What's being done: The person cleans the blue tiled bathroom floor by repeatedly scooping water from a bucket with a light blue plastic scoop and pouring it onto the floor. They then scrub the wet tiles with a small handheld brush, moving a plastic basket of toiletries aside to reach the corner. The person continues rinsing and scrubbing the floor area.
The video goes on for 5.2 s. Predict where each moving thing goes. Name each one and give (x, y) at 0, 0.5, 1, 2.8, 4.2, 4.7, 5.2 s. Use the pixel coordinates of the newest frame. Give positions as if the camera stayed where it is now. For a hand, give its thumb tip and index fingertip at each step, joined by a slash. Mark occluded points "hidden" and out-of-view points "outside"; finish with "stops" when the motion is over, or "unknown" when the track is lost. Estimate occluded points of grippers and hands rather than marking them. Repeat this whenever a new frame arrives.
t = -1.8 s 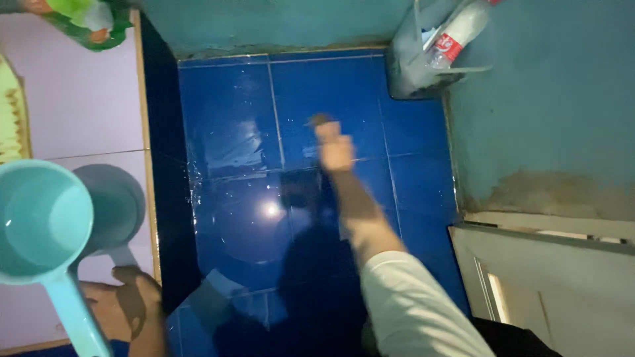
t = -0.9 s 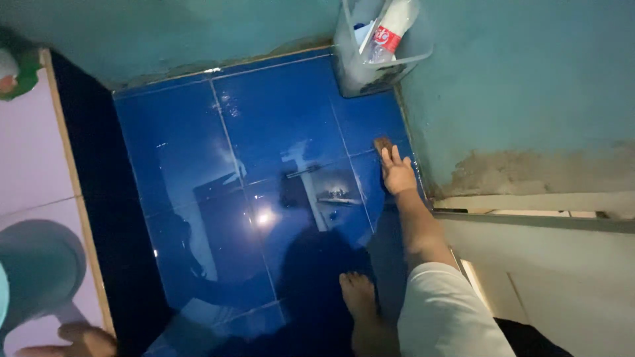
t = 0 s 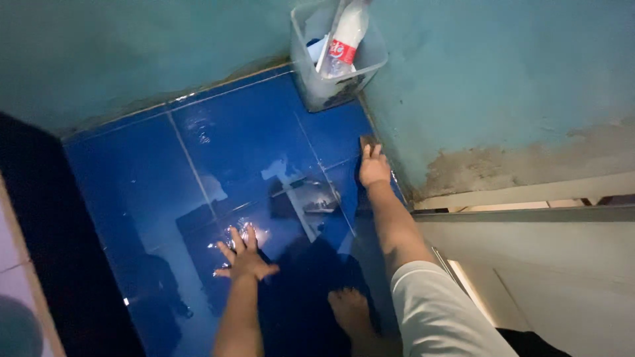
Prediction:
small brown scrub brush: (369, 146) (374, 141) (261, 157) (213, 215) (296, 240) (359, 221) (187, 254)
left hand: (282, 270)/(250, 228) (283, 269)/(249, 223) (261, 254)/(222, 208) outside/(79, 336) outside/(41, 356) outside/(50, 347) outside/(51, 351)
right hand: (368, 162)/(369, 145) (368, 159)/(373, 142) (267, 172)/(262, 162) (224, 237)/(209, 220) (308, 257)/(297, 250) (358, 243)/(360, 223) (207, 265)/(197, 260)

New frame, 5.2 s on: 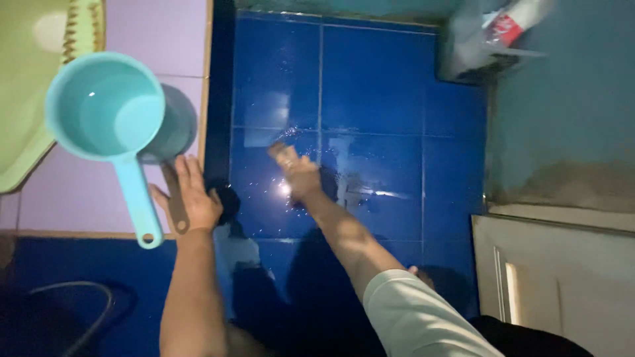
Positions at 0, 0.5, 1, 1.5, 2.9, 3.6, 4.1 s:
small brown scrub brush: (280, 153) (239, 158) (240, 122) (248, 188) (374, 157) (397, 166) (382, 170)
light blue plastic scoop: (107, 113) (107, 113) (107, 113) (107, 113) (165, 89) outside (60, 101)
left hand: (213, 194)/(189, 160) (206, 196)/(183, 161) (209, 196)/(187, 164) (210, 195)/(189, 165) (233, 135)/(212, 122) (273, 147)/(269, 96) (155, 153)/(149, 148)
right hand: (290, 169)/(284, 162) (248, 180)/(243, 166) (235, 146)/(229, 132) (243, 212)/(248, 199) (377, 143)/(375, 139) (401, 152)/(398, 147) (384, 162)/(380, 158)

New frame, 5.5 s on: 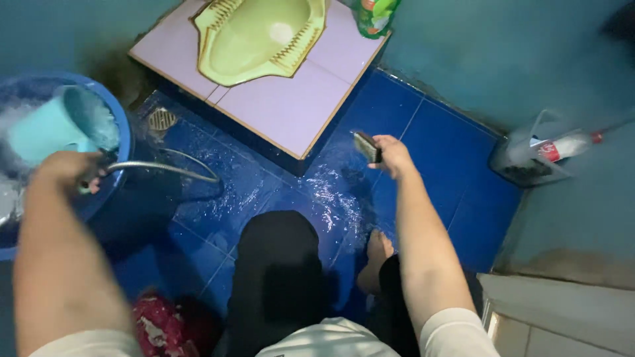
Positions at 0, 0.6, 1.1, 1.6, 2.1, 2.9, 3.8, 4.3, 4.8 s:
small brown scrub brush: (366, 147) (326, 128) (314, 129) (305, 127) (304, 124) (300, 124) (292, 120) (301, 111) (301, 88)
light blue plastic scoop: (58, 127) (98, 69) (261, 112) (260, 84) stops
left hand: (97, 159)/(104, 165) (142, 133)/(138, 120) (266, 156)/(265, 157) (265, 122)/(260, 129) (231, 172)/(225, 174) (249, 129)/(235, 123) (257, 136)/(244, 128) (254, 122)/(245, 118) (246, 125)/(235, 121)
right hand: (375, 147)/(371, 139) (336, 128)/(332, 125) (311, 118)/(316, 120) (304, 121)/(311, 112) (315, 128)/(318, 119) (314, 126)/(325, 114) (294, 134)/(294, 113) (306, 126)/(299, 106) (301, 101)/(295, 84)

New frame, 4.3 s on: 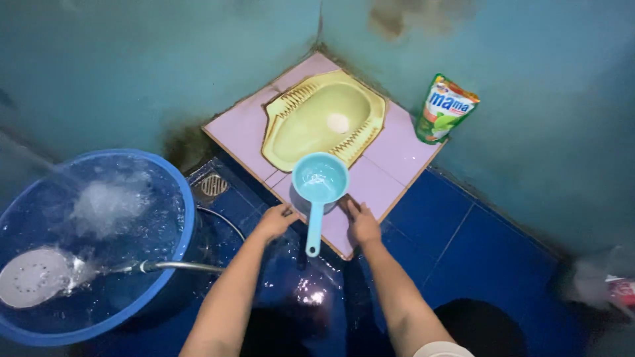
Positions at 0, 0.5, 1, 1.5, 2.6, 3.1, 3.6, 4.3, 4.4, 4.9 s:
small brown scrub brush: (349, 205) (353, 184) (357, 169) (343, 163) (369, 172) (364, 167) (360, 173) (355, 172) (353, 170) (341, 164)
left hand: (302, 214)/(294, 205) (292, 210)/(281, 202) (273, 223)/(262, 216) (275, 205)/(265, 194) (294, 171)/(295, 159) (293, 191)/(290, 177) (301, 215)/(296, 208) (311, 234)/(301, 216) (312, 232)/(302, 216) (306, 234)/(305, 221)
right hand: (353, 222)/(348, 200) (351, 195)/(347, 178) (354, 180)/(354, 169) (343, 167)/(346, 163) (369, 184)/(372, 170) (363, 180)/(364, 167) (364, 181)/(363, 168) (363, 177)/(355, 166) (363, 177)/(354, 167) (342, 176)/(340, 161)

